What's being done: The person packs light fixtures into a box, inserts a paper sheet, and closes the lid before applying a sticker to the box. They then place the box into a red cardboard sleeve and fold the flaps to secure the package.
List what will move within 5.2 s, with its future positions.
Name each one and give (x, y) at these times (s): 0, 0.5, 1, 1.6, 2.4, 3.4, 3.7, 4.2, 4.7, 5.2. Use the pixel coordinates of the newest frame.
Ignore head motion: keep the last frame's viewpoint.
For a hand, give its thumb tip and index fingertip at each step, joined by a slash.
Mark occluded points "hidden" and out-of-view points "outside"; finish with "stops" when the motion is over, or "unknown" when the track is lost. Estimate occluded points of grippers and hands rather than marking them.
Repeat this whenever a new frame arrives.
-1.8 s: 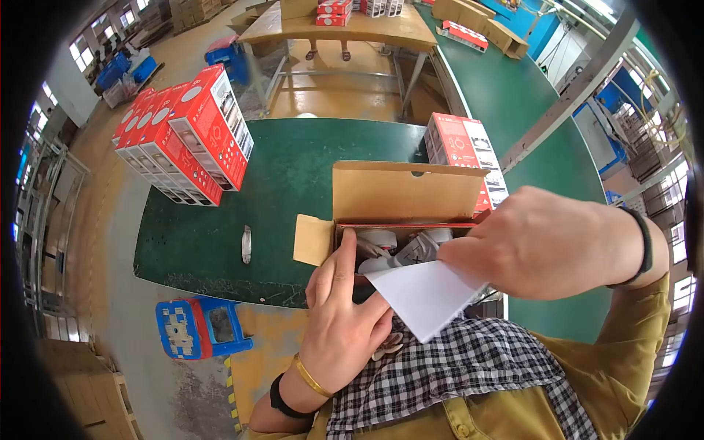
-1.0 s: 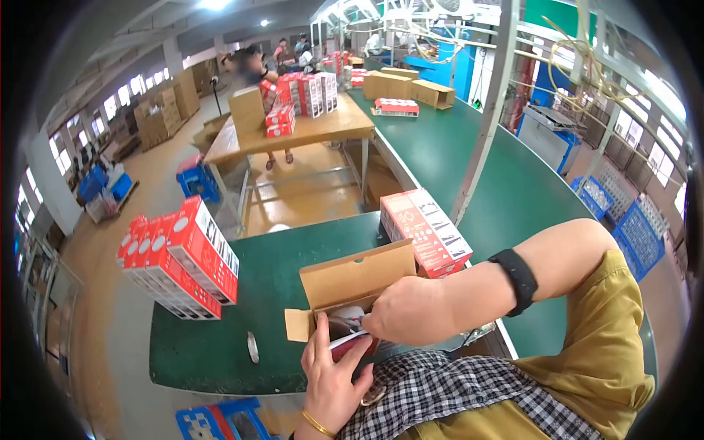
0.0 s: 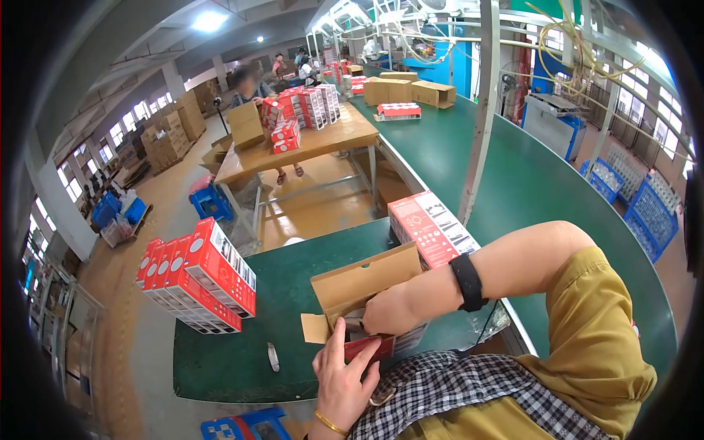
red and white product box: (363, 319) (369, 321) (386, 313) (382, 331) (393, 311) (404, 321) (411, 326) (412, 323) stops
white paper sheet: hidden hidden hidden hidden (406, 291) (421, 312) hidden hidden hidden hidden
left hand: (376, 368)/(376, 343) (377, 366)/(378, 343) (342, 355)/(322, 334) (363, 322)/(337, 282) (357, 305)/(360, 294) (364, 310)/(367, 298) (369, 333)/(379, 326) (396, 340)/(401, 315) (396, 343)/(404, 319) (396, 340)/(402, 321)
right hand: (387, 331)/(386, 325) (397, 326)/(396, 320) (413, 353)/(401, 337) (393, 312)/(369, 295) (435, 244)/(424, 223) (436, 288)/(420, 271) (461, 295)/(439, 294) (450, 314)/(435, 293) (453, 317)/(435, 298) (435, 334)/(425, 325)

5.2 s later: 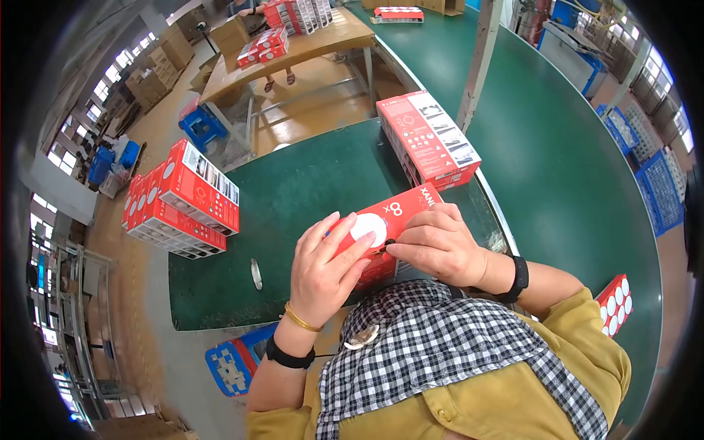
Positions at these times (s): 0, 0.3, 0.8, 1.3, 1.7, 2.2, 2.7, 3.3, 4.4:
red and white product box: (383, 236) (383, 235) (381, 231) (386, 227) (419, 221) (376, 240) (414, 122) (430, 122) (430, 122)
small metal blade tool: (256, 274) (256, 274) (256, 274) (256, 274) (256, 274) (256, 274) (256, 274) (256, 274) (417, 241)
right hand: (409, 259)/(394, 247) (409, 258)/(395, 247) (403, 247)/(392, 225) (391, 239)/(376, 198) (428, 259)/(427, 219) (405, 277)/(404, 246) (462, 142)/(464, 131) (485, 132)/(485, 126) (412, 236)/(405, 238)

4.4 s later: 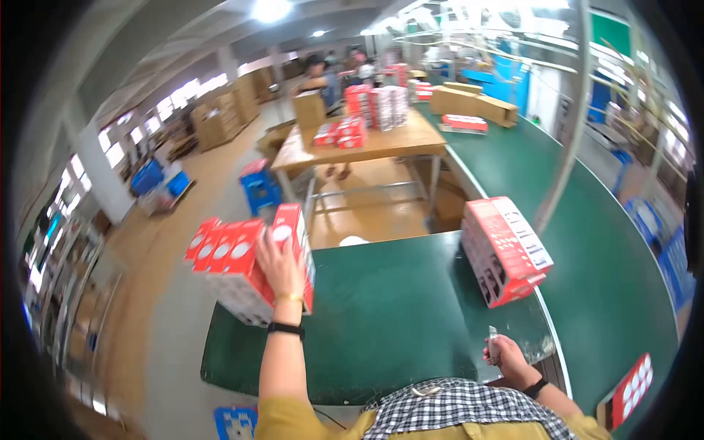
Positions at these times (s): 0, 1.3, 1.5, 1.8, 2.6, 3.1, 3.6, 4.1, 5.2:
red and white product box: (293, 253) (439, 296) (469, 302) (468, 302) (470, 301) (470, 301) (477, 301) (479, 301) (473, 301)
small metal blade tool: (493, 344) (479, 308) (479, 309) (481, 310) (481, 310) (480, 310) (482, 321) (484, 332) (491, 282)
right hand: (495, 340)/(487, 341) (523, 298)/(517, 314) (525, 300)/(520, 316) (526, 300)/(517, 315) (524, 299)/(517, 315) (525, 299)/(517, 315) (519, 301)/(512, 316) (518, 311)/(513, 328) (518, 300)/(513, 277)

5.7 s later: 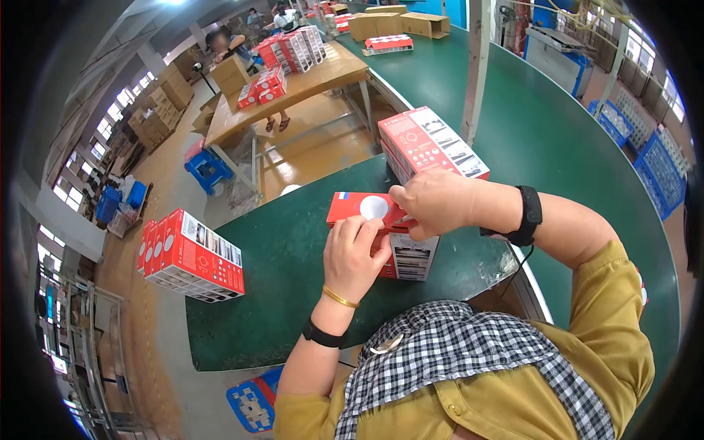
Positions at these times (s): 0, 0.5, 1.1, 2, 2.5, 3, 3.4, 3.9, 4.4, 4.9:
red and white product box: (387, 231) (390, 228) (391, 282) (382, 282) (382, 282) (382, 282) (380, 286) (387, 284) stops
small metal blade tool: hidden hidden hidden hidden hidden hidden hidden (276, 309) (287, 320) (287, 320)
left hand: (382, 237)/(379, 228) (363, 287)/(354, 281) (371, 319)/(356, 297) (189, 345)/(166, 341) (95, 384)/(80, 391) (169, 346)/(170, 346) (399, 300)/(406, 295) (289, 315)/(285, 309) (332, 291)/(316, 279) (346, 287)/(325, 276)
right hand: (418, 229)/(413, 203) (413, 206)/(403, 191) (457, 284)/(454, 274) (310, 339)/(294, 324) (96, 399)/(86, 387) (370, 308)/(369, 299) (438, 263)/(424, 266) (464, 269)/(459, 266) (455, 267)/(458, 267) (454, 261)/(457, 255)

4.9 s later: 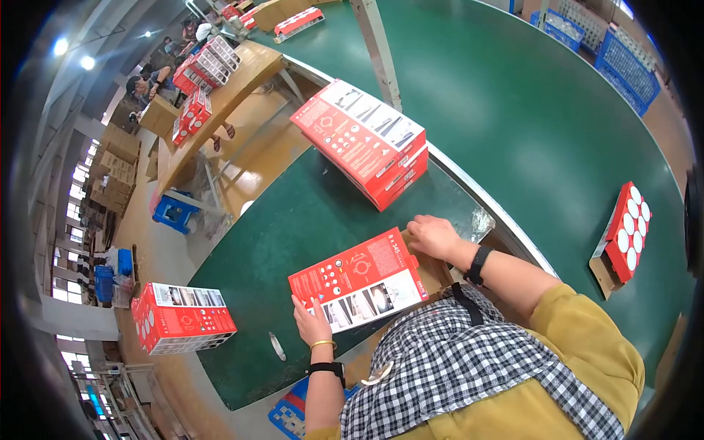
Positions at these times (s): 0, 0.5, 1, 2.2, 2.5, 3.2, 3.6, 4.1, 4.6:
cardboard tray of light fixtures: hidden hidden hidden (429, 249) (453, 233) (464, 228) (497, 216) (490, 215) (482, 215)
white paper sheet: hidden hidden hidden hidden (437, 235) (455, 226) (487, 212) (481, 220) (475, 227)
left hand: (315, 301)/(291, 296) (316, 301)/(292, 295) (318, 297)/(294, 292) (320, 293)/(298, 290) (317, 294)/(296, 290) (315, 296)/(294, 292) (322, 293)/(301, 283) unknown
right hand: (414, 243)/(417, 235) (416, 229)/(416, 225) (432, 274)/(428, 274) (436, 250)/(441, 249) (499, 213)/(501, 216) (495, 198)/(491, 202) (536, 195)/(529, 194) unknown

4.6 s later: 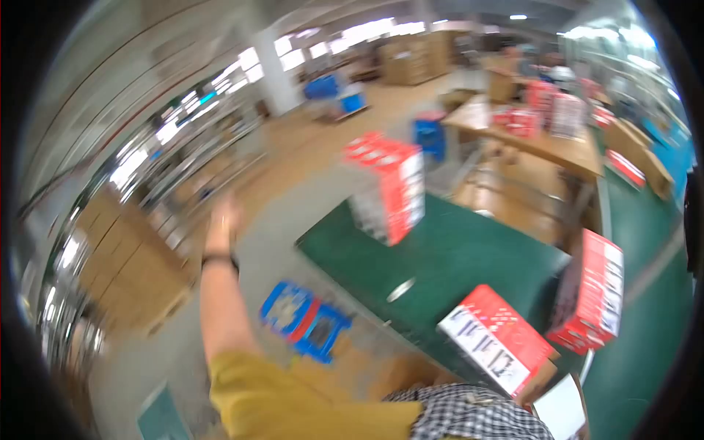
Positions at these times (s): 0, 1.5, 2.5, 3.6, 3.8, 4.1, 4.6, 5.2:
cardboard tray of light fixtures: (563, 410) (549, 429) (503, 335) stops
white paper sheet: (560, 408) (556, 417) (498, 320) (391, 266) stops
left hand: (266, 219)/(264, 213) (549, 391)/(547, 385) (472, 302)/(479, 282) (369, 248)/(369, 244) (438, 260)/(439, 257) (488, 284)/(490, 282) stops
right hand: outside/(567, 438) outside (535, 358)/(535, 364) (492, 306)/(492, 299) (490, 301)/(491, 293) (497, 298)/(503, 293) stops

